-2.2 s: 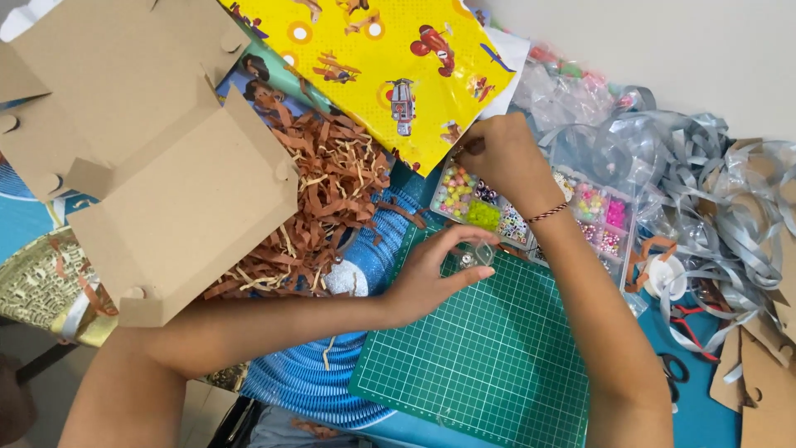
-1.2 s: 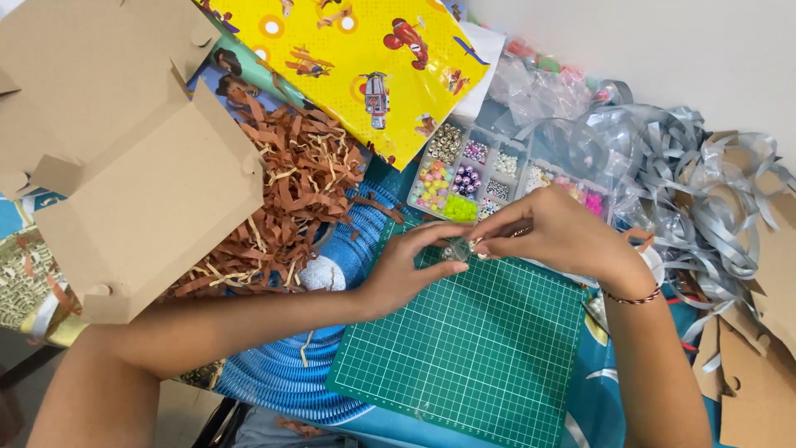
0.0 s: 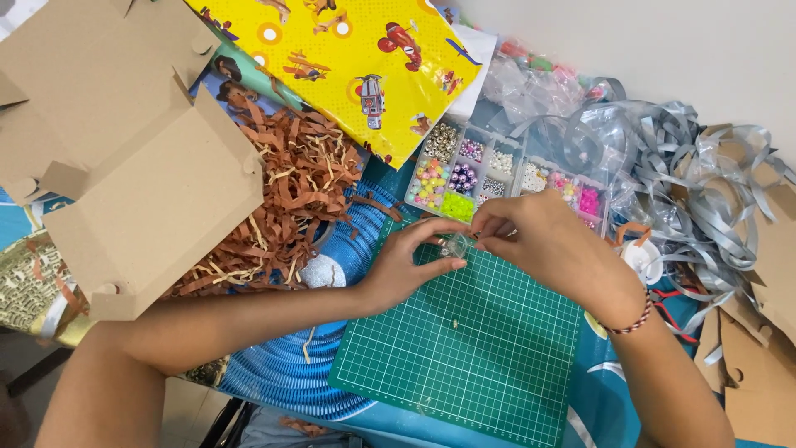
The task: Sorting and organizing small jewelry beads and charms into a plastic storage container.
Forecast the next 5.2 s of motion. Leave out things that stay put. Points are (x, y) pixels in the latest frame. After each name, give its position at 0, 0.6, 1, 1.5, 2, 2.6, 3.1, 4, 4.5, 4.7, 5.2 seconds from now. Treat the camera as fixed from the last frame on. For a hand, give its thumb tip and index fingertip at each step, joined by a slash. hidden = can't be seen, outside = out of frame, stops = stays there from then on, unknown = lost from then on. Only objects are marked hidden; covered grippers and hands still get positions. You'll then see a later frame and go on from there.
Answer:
small clear zip bag of silver beads: (451, 246) (451, 245) (447, 247) (447, 240) (461, 250) (460, 251) (485, 240) (474, 273) (468, 309) (471, 316) (466, 305)
left hand: (464, 261)/(468, 224) (462, 257)/(469, 226) (454, 240)/(460, 215) (452, 240)/(459, 215) (466, 267)/(472, 232) (466, 269)/(471, 231) (456, 253)/(486, 232) (469, 293)/(467, 286) (471, 334)/(486, 302) (464, 339)/(486, 303) (466, 326)/(485, 297)
right hand: (483, 245)/(477, 241) (415, 376)/(438, 363) (455, 274)/(460, 259) (448, 270)/(445, 265) (489, 246)/(480, 245) (494, 249)/(482, 245) (511, 245)/(507, 246) (496, 266)/(488, 264) (489, 301)/(479, 309) (493, 307)/(480, 315) (481, 317)/(472, 315)

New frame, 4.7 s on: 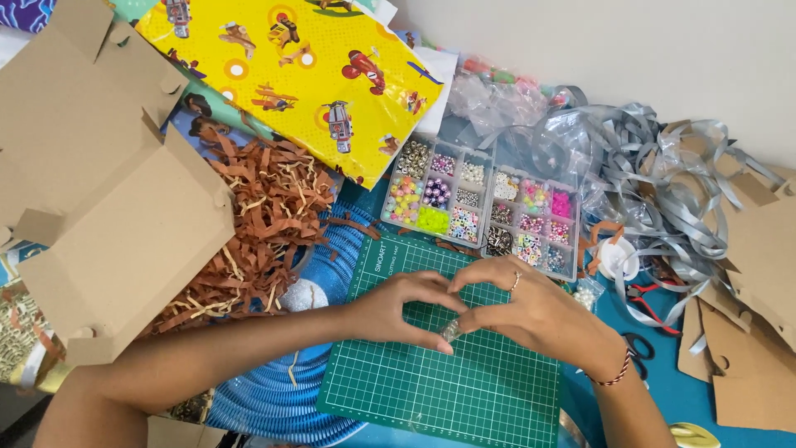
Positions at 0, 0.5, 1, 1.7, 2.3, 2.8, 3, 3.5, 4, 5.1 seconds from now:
small clear zip bag of silver beads: (451, 330) (446, 318) (449, 320) (451, 310) (441, 278) stops
left hand: (446, 354)/(466, 315) (448, 339)/(466, 309) (452, 334)/(462, 311) (452, 327)/(463, 299) (447, 292)/(453, 263) (446, 294)/(449, 262) (446, 294)/(449, 262) (440, 292)/(453, 268) (449, 295)/(455, 251) (446, 289)/(451, 267)
right hand: (472, 319)/(459, 328) (460, 330)/(452, 328) (422, 184)/(416, 183) (410, 163)/(411, 155) (461, 237)/(450, 225) (464, 276)/(450, 277) (461, 278)/(453, 278) (427, 314)/(412, 311) (425, 181)/(418, 177) (457, 243)/(442, 232)

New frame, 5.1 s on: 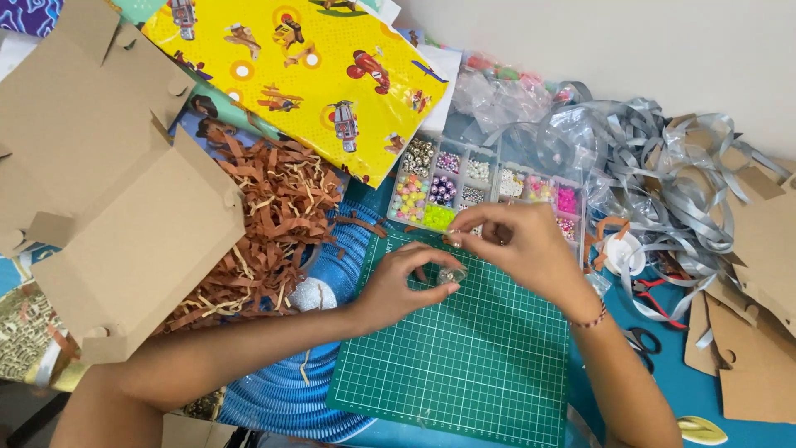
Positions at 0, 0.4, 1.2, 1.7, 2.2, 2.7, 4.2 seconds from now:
small clear zip bag of silver beads: (449, 276) (450, 273) (450, 274) (434, 258) (445, 258) (452, 265) (447, 274)
pinch of silver beads: (454, 240) (457, 262) hidden hidden hidden hidden hidden
left hand: (455, 286)/(459, 264) (453, 286)/(456, 254) (451, 290)/(458, 254) (436, 253)/(445, 229) (451, 272)/(456, 244) (456, 283)/(457, 246) (458, 301)/(454, 251)
right hand: (465, 241)/(450, 229) (468, 265)/(457, 255) (474, 272)/(463, 274) (459, 271)/(462, 273) (479, 250)/(486, 260) (474, 252)/(487, 273) (454, 274)/(463, 286)

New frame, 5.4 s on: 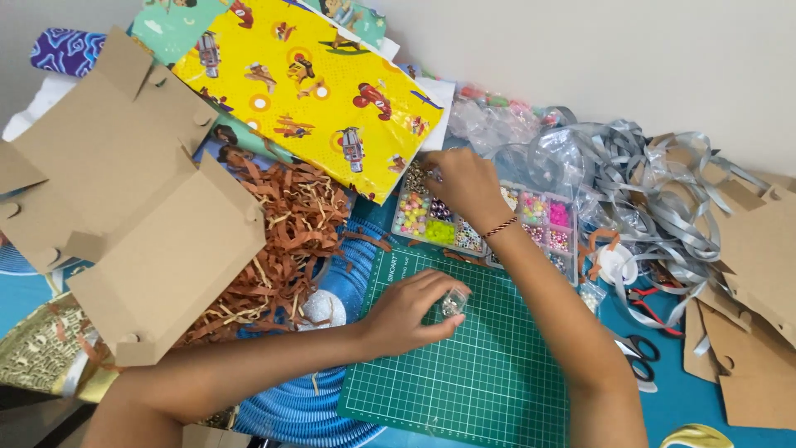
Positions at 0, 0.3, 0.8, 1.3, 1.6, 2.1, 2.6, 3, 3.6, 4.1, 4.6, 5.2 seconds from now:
small clear zip bag of silver beads: (453, 302) (451, 296) (446, 281) (447, 282) (448, 283) (449, 282) (453, 280) (453, 283) (454, 307) (452, 306) (454, 306) (464, 298)
left hand: (461, 316)/(466, 292) (458, 311)/(464, 283) (456, 297)/(455, 267) (454, 295)/(453, 272) (455, 298)/(451, 273) (458, 297)/(452, 273) (459, 296)/(462, 266) (460, 296)/(458, 276) (452, 292)/(450, 299) (450, 286)/(448, 297) (456, 293)/(462, 297) (460, 296)/(465, 289)
right hand: (426, 182)/(427, 174) (419, 181)/(428, 178) (428, 176)/(422, 171) (459, 271)/(455, 264) (459, 272)/(456, 265) (468, 276)/(458, 273) (472, 268)/(477, 268) (465, 278)/(469, 301) (458, 285)/(465, 305) (464, 283)/(469, 306) (462, 291)/(470, 310) (470, 286)/(473, 304)

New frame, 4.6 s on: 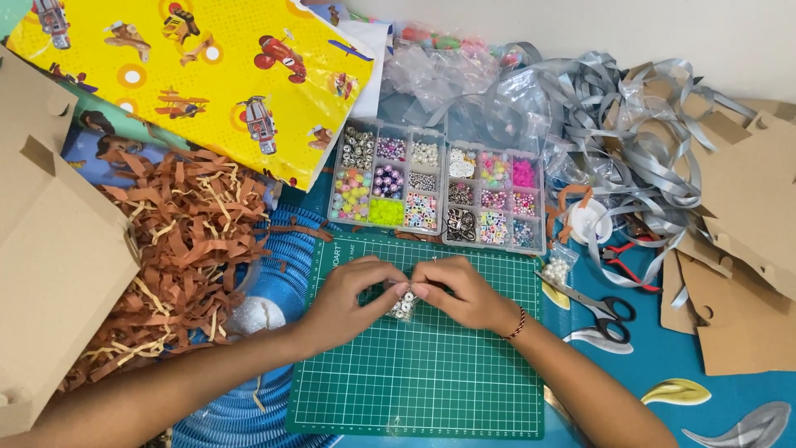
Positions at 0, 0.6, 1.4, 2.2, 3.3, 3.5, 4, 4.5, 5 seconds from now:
small clear zip bag of silver beads: (402, 302) (412, 293) (416, 296) (417, 296) (398, 354) (403, 353) (408, 334) stops
small empty clear zip bag: hidden hidden hidden hidden hidden hidden (553, 159) (379, 257) (381, 275)
left hand: (402, 287)/(411, 290) (407, 291)/(414, 281) (410, 308)/(410, 304) (385, 267)/(400, 262) (389, 365)/(423, 353) (382, 360)/(432, 353) (416, 358)/(425, 313) (383, 276)/(387, 231) (399, 288)/(402, 265)
right hand: (411, 282)/(424, 301) (420, 276)/(428, 293) (428, 275)/(440, 295) (429, 263)/(436, 290) (538, 175)/(535, 166) (535, 175)/(536, 156) (553, 171)/(554, 140) (424, 291)/(395, 292) (408, 309)/(396, 320)

